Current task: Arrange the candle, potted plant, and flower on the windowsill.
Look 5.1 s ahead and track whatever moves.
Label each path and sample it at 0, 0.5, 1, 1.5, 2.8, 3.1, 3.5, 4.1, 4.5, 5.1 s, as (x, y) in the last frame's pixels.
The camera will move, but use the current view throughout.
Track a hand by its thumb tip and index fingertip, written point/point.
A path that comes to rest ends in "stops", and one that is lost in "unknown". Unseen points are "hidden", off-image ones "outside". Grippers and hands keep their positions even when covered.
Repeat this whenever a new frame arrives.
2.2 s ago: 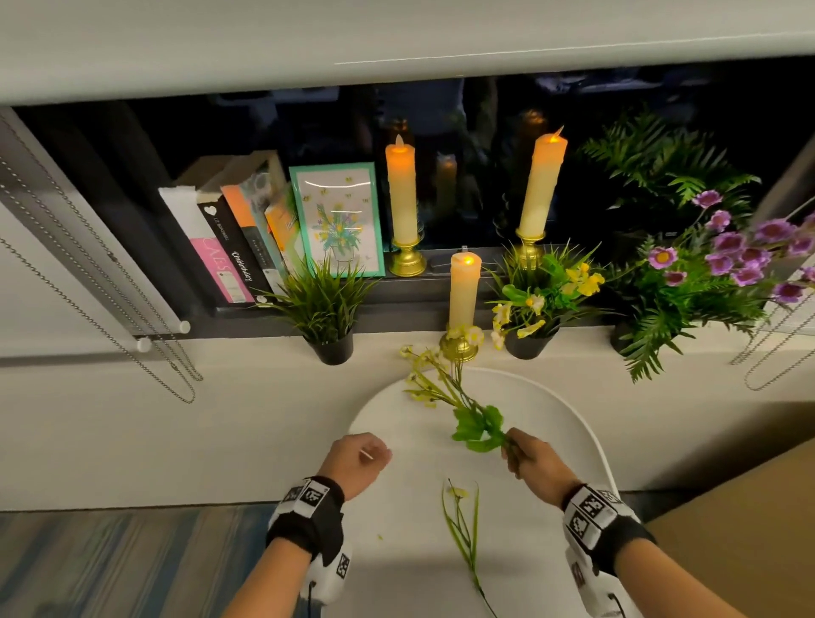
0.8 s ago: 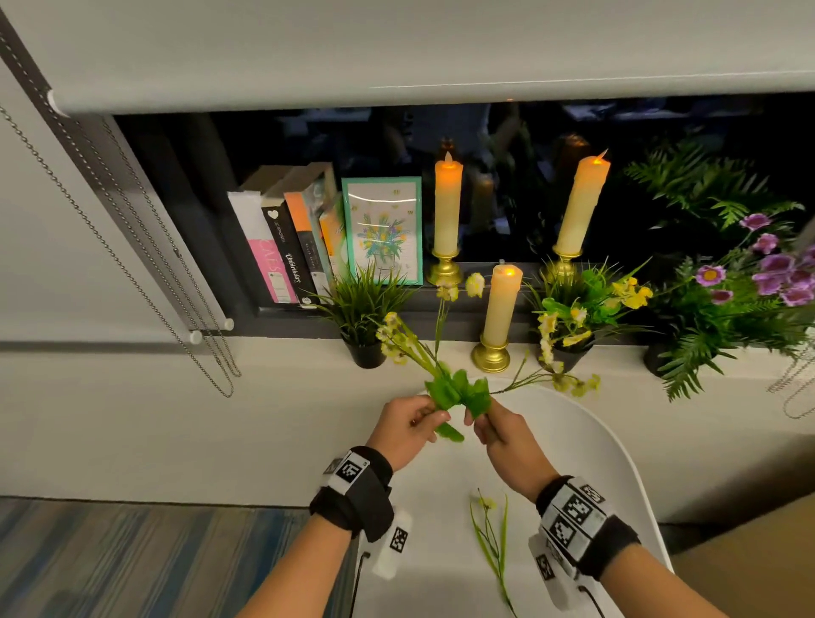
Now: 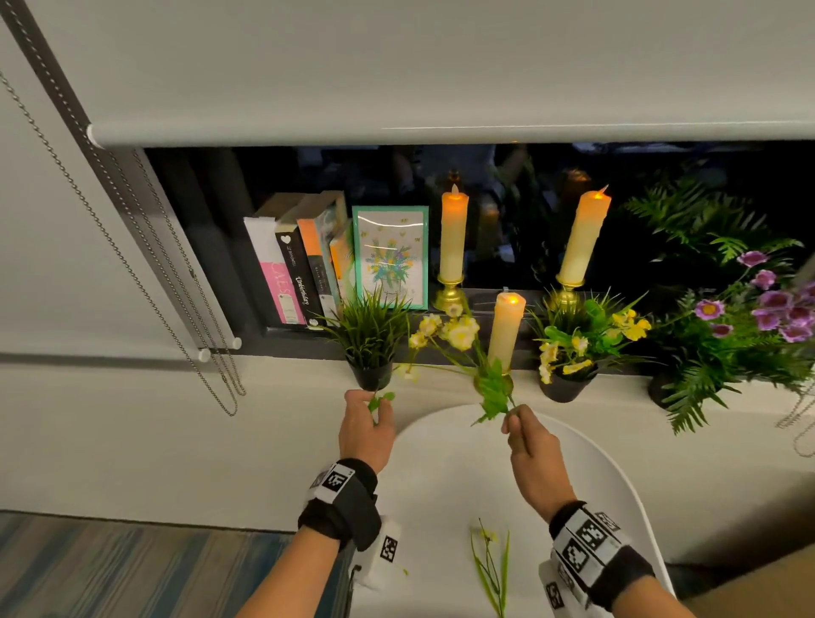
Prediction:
leafy yellow flower bunch: (469, 363) (436, 322) (406, 350) (432, 358) (429, 226) (422, 220) (384, 265) (373, 278) (362, 287) (370, 283)
left hand: (384, 397)/(375, 398) (397, 398)/(418, 399) (444, 403)/(455, 413) (450, 407)/(450, 410) (382, 318)/(391, 313) (386, 347)/(371, 309) (381, 362)/(376, 342) (380, 361)/(378, 344) (383, 361)/(378, 347) (364, 364)/(361, 335)
right hand: (514, 417)/(506, 434) (481, 374)/(474, 394) (450, 407)/(436, 403) (439, 424)/(433, 425) (387, 306)/(385, 301) (388, 271)/(399, 284) (373, 309)/(383, 311) (383, 323)/(387, 321) (376, 333)/(380, 330) (374, 330)/(379, 326)

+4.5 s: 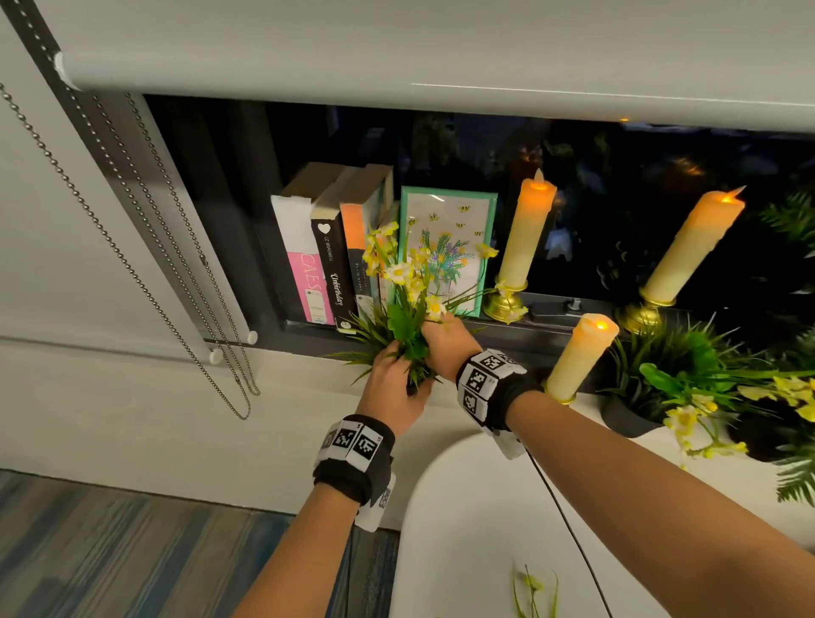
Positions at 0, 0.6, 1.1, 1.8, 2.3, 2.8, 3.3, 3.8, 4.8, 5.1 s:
leafy yellow flower bunch: (411, 291) (423, 288) (437, 291) (447, 289) (455, 292) stops
single yellow flower stem: (534, 596) (534, 596) (534, 596) (534, 596) (534, 596) (534, 596) (534, 596) (570, 564) outside outside
left hand: (428, 380)/(421, 361) (407, 384)/(405, 348) (417, 379)/(407, 347) (422, 379)/(410, 340) (429, 386)/(423, 364) (472, 443)/(472, 438) (494, 516)/(497, 516) (546, 527)/(539, 523) outside outside
right hand: (421, 345)/(424, 339) (421, 343)/(425, 336) (422, 341)/(437, 332) (431, 344)/(440, 338) (458, 377)/(481, 384) (507, 462)/(530, 470) outside/(532, 569) (580, 554)/(571, 548) outside outside

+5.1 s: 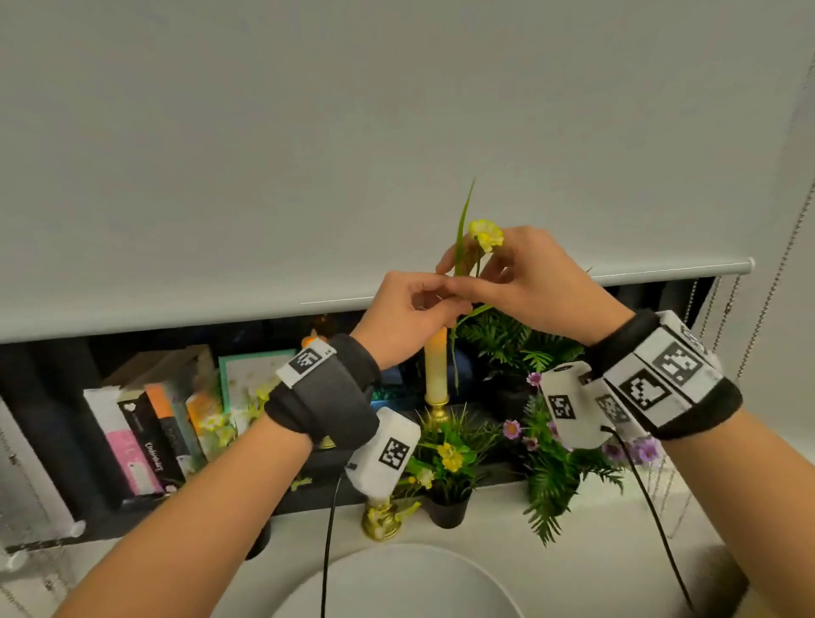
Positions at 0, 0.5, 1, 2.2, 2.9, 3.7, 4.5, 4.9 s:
single yellow flower stem: (469, 265) (531, 278) (569, 280) (555, 299) (538, 307) (540, 312) (546, 343) (554, 339)
left hand: (462, 304)/(473, 294) (527, 308)/(512, 291) (514, 343)/(515, 332) (521, 370)/(513, 363) stops
right hand: (442, 279)/(440, 273) (518, 300)/(516, 291) (553, 289)/(545, 289) (545, 300)/(541, 295) (535, 312)/(530, 314) (540, 320)/(537, 323) (537, 349)/(536, 335) (549, 348)/(548, 329)

